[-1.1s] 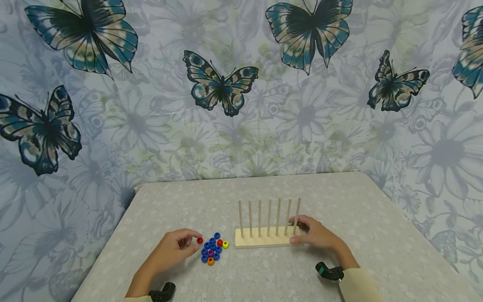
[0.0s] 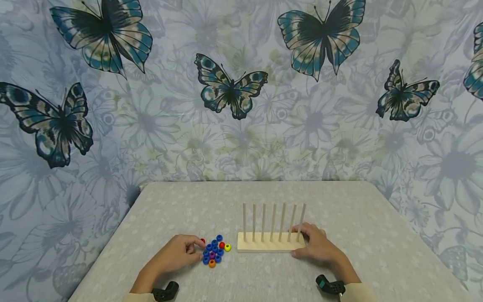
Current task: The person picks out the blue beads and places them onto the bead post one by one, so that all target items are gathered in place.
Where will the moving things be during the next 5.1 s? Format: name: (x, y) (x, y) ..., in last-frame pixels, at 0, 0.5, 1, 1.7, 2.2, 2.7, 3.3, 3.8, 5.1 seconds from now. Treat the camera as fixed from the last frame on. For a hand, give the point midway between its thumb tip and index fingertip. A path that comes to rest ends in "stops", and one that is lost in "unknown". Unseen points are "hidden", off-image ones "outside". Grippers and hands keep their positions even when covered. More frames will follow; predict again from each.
blue bead: (206, 253) (207, 253) (206, 254) (203, 251) (201, 234) (214, 209) (229, 198) (235, 198) (243, 202)
left hand: (199, 252) (200, 254) (199, 255) (197, 252) (195, 238) (208, 212) (223, 201) (231, 200) (239, 203)

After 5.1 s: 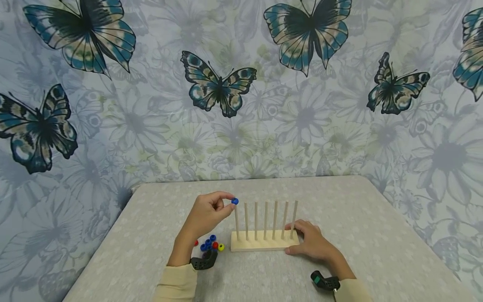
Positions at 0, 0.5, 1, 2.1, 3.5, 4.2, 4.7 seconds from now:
blue bead: (235, 201) (235, 203) (238, 239) stops
left hand: (230, 203) (230, 204) (228, 203) (196, 232) (195, 263) stops

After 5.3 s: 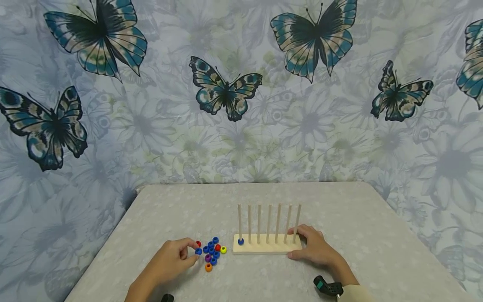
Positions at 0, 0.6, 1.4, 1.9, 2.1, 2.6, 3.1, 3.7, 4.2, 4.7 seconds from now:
blue bead: (198, 252) (198, 245) (201, 227) (215, 210) (221, 208) (230, 198) (237, 198) (237, 201) (239, 202) (239, 205)
left hand: (194, 253) (193, 246) (197, 229) (210, 213) (215, 212) (225, 201) (232, 202) (231, 203) (233, 205) (234, 207)

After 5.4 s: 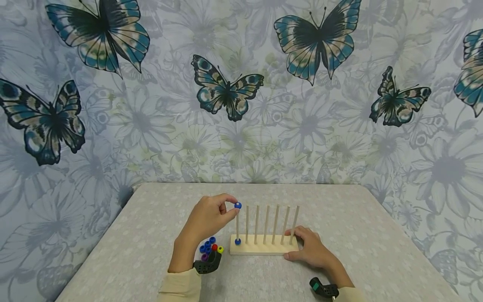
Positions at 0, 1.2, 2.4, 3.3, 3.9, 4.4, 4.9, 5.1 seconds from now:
blue bead: (238, 206) (238, 238) stops
left hand: (233, 208) (233, 205) (201, 206) (190, 225) (191, 230) (194, 237) (197, 243) (197, 245)

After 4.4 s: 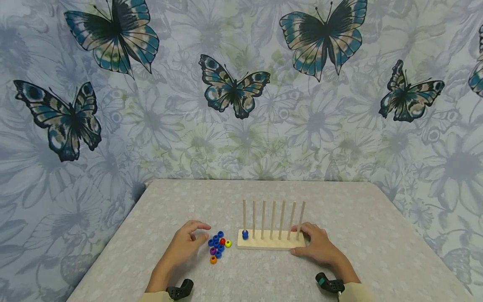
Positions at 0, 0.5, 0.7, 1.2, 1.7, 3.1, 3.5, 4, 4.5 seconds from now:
blue bead: (211, 242) (211, 242) (211, 242) (211, 242) (211, 241) (209, 234) (206, 227) (208, 222) (213, 213)
left hand: (203, 231) (206, 237) (206, 239) (205, 242) (206, 242) (204, 235) (202, 228) (204, 221) (209, 214)

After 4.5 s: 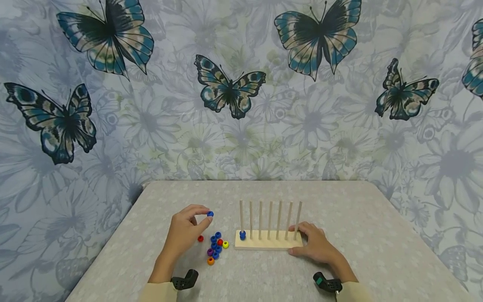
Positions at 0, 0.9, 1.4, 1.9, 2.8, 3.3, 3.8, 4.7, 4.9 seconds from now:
blue bead: (210, 214) (222, 201) (226, 198) (232, 197) (238, 197) (240, 198) (240, 199) (241, 201) (242, 204)
left hand: (206, 215) (217, 203) (221, 200) (228, 198) (234, 198) stops

